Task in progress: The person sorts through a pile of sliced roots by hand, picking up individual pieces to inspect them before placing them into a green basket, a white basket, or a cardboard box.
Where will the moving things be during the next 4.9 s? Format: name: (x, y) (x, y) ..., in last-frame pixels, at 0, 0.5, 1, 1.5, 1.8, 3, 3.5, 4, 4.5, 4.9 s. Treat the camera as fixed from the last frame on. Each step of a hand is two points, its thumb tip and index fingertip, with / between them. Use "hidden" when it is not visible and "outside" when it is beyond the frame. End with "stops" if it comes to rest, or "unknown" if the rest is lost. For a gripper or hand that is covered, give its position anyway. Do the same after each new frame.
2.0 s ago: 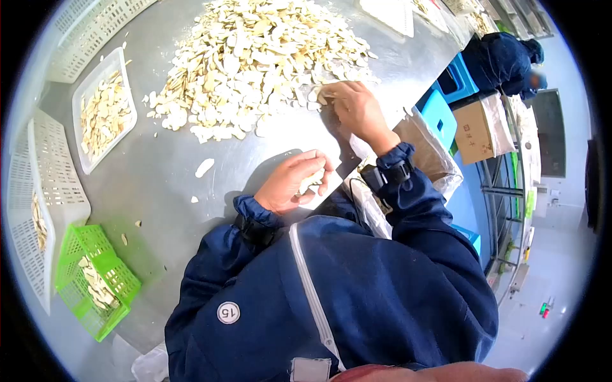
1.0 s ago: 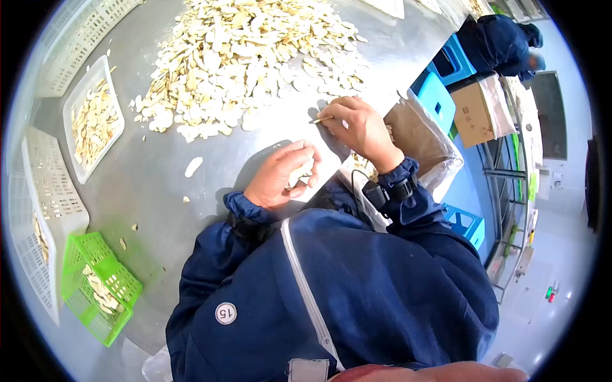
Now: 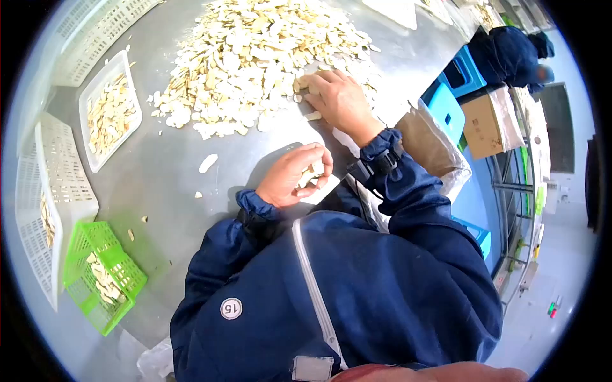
handful of pale root slices: (311, 174) (309, 175) (307, 167) (308, 168) (307, 164) (324, 195) (323, 196) (321, 191) (318, 184) (315, 184)
left hand: (319, 150)/(326, 163) (315, 144)/(324, 163) (305, 134)/(322, 158) (309, 141)/(326, 151) (307, 136)/(328, 148) (330, 192)/(337, 198) (339, 177)/(342, 195) (335, 171)/(338, 189) (330, 159)/(335, 179) (329, 159)/(333, 180)
right hand: (311, 92)/(307, 82) (287, 100)/(278, 95) (328, 98)/(323, 94) (293, 91)/(283, 81) (327, 110)/(321, 101) (206, 125)/(186, 113) (334, 111)/(331, 98) (324, 117)/(319, 103) (298, 93)/(295, 74) (346, 102)/(338, 87)

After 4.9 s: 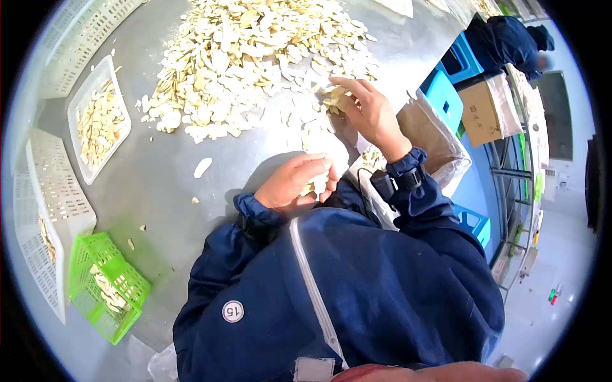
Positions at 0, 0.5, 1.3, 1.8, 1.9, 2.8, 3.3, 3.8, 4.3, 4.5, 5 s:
handful of pale root slices: (315, 185) (314, 184) (312, 173) (301, 163) (300, 161) (287, 160) (291, 159) (282, 167) (291, 163) stops
small batch of loose root slices: hidden (352, 88) (352, 88) (352, 88) (352, 88) (349, 102) (364, 106) (370, 119) (383, 109) (382, 111) hidden
left hand: (328, 159)/(333, 180) (326, 156)/(331, 178) (315, 141)/(331, 152) (295, 136)/(307, 144) (293, 137)/(305, 141) (276, 133)/(294, 133) (270, 128)/(296, 136) (256, 140)/(282, 152) (269, 133)/(296, 150) (272, 131)/(297, 147) (276, 133)/(299, 148)
right hand: (343, 97)/(335, 81) (365, 106)/(360, 111) (350, 140)/(343, 129) (347, 107)/(350, 100) (344, 106)/(348, 98) (375, 106)/(367, 97) (346, 127)/(340, 119) (289, 160)/(280, 140) (410, 110)/(415, 99) (426, 122)/(428, 113) (367, 94)/(369, 89)

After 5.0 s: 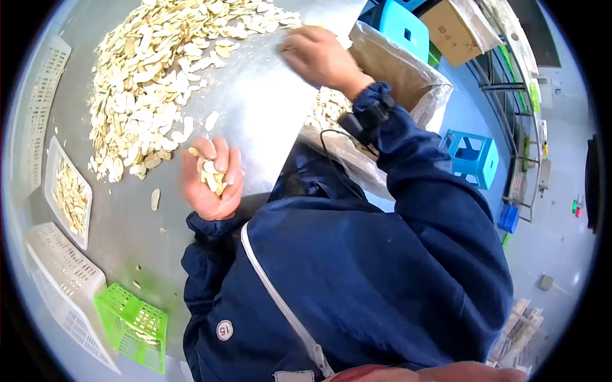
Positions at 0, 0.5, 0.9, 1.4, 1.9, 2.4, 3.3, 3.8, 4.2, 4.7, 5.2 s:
handful of pale root slices: (210, 175) (213, 168) (215, 165) (214, 166) (225, 167) (223, 165) (244, 188) (246, 196) stops
thin white root slice: hidden hidden hidden (334, 100) (319, 92) hidden hidden hidden hidden hidden hidden
left hand: (181, 152)/(208, 156) (186, 144)/(213, 150) (186, 139)/(212, 148) (185, 141)/(212, 148) (207, 138)/(231, 143) (195, 135)/(229, 139) (237, 147)/(259, 164) (248, 161)/(266, 182) stops
right hand: (285, 54)/(287, 48) (331, 95)/(330, 89) (331, 101)/(333, 95) (332, 101)/(336, 98) (326, 97)/(319, 85) (221, 118)/(199, 114) (206, 92)/(192, 84) (207, 102)/(196, 101) (170, 95)/(171, 88) (178, 75)/(170, 72) (178, 73)/(176, 68)

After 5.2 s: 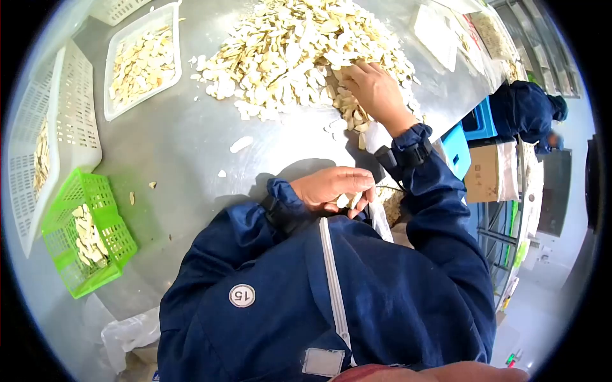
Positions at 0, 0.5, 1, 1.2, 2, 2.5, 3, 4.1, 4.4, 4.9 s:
left hand: (371, 180)/(370, 200) (371, 182)/(369, 201) (372, 187)/(364, 205) (370, 186)/(367, 203) (368, 165)/(370, 184) (368, 181)/(366, 192) (371, 197)/(368, 204) (371, 184)/(369, 195) stops
right hand: (346, 79)/(345, 74) (330, 95)/(333, 91) (234, 32)/(229, 23) (303, 92)/(307, 90) (349, 126)/(346, 112) (362, 131)/(361, 119) (338, 148)/(333, 138) (384, 137)/(383, 123) (381, 124)/(381, 112) (360, 111)/(360, 101)

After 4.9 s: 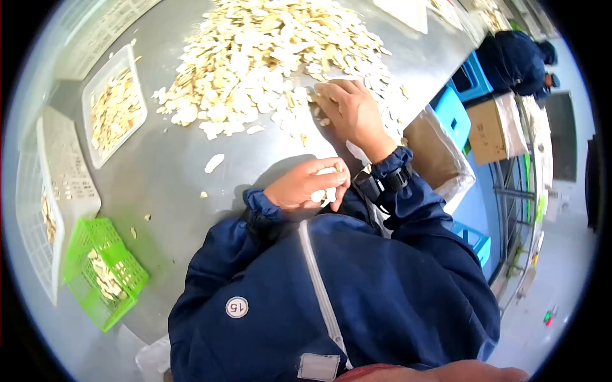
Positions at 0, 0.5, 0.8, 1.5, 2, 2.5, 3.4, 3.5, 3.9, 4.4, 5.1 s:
handful of pale root slices: (324, 189) (326, 192) (325, 194) (336, 193) (331, 197) (320, 179) (324, 195) (324, 197) (341, 208) (335, 204) (337, 195)
tan oval root slice: hidden hidden hidden (163, 200) (163, 200) (163, 200) (163, 200) (163, 200) (163, 200) (116, 145) hidden
left hand: (345, 174)/(346, 186) (346, 185)/(350, 191) (345, 190)/(347, 196) (352, 197)/(349, 205) (351, 197)/(345, 205) (330, 149)/(336, 167) (340, 178)/(349, 191) (343, 179)/(352, 192) (352, 203)/(356, 211) (347, 198)/(353, 208) (343, 202)/(351, 205)
right hand: (323, 101)/(321, 89) (264, 104)/(265, 97) (226, 105)/(208, 88) (295, 127)/(279, 108) (287, 89)/(277, 74) (330, 91)/(327, 89) (328, 111)/(318, 99) (323, 111)/(312, 101) (178, 196)/(164, 203) (110, 146)/(111, 136) (284, 120)/(266, 112)

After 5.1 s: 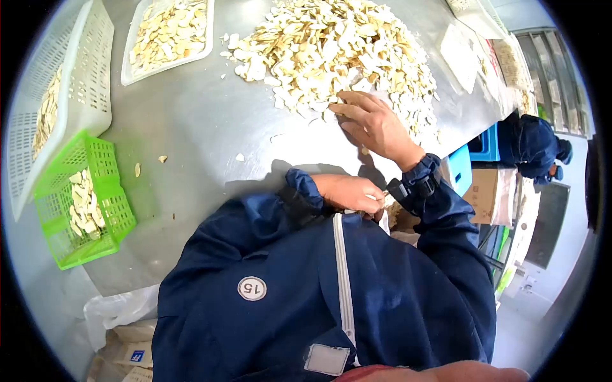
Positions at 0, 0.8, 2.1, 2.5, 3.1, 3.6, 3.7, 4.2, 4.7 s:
handful of pale root slices: (368, 203) (361, 206) (360, 196) (359, 195) (359, 207) (363, 185) (361, 177) (332, 173) (329, 178)
left hand: (375, 211)/(375, 216) (382, 206)/(376, 215) (383, 184)/(378, 203) (382, 183)/(378, 202) (386, 198)/(378, 218) (382, 166)/(383, 185) (376, 156)/(378, 178) (341, 142)/(352, 158) (341, 149)/(346, 170)
right hand: (352, 119)/(339, 105) (346, 94)/(345, 84) (388, 125)/(384, 115) (382, 116)/(378, 105) (352, 135)/(345, 120) (378, 107)/(379, 101) (387, 112)/(391, 105) (369, 144)/(367, 135) (339, 111)/(340, 106)

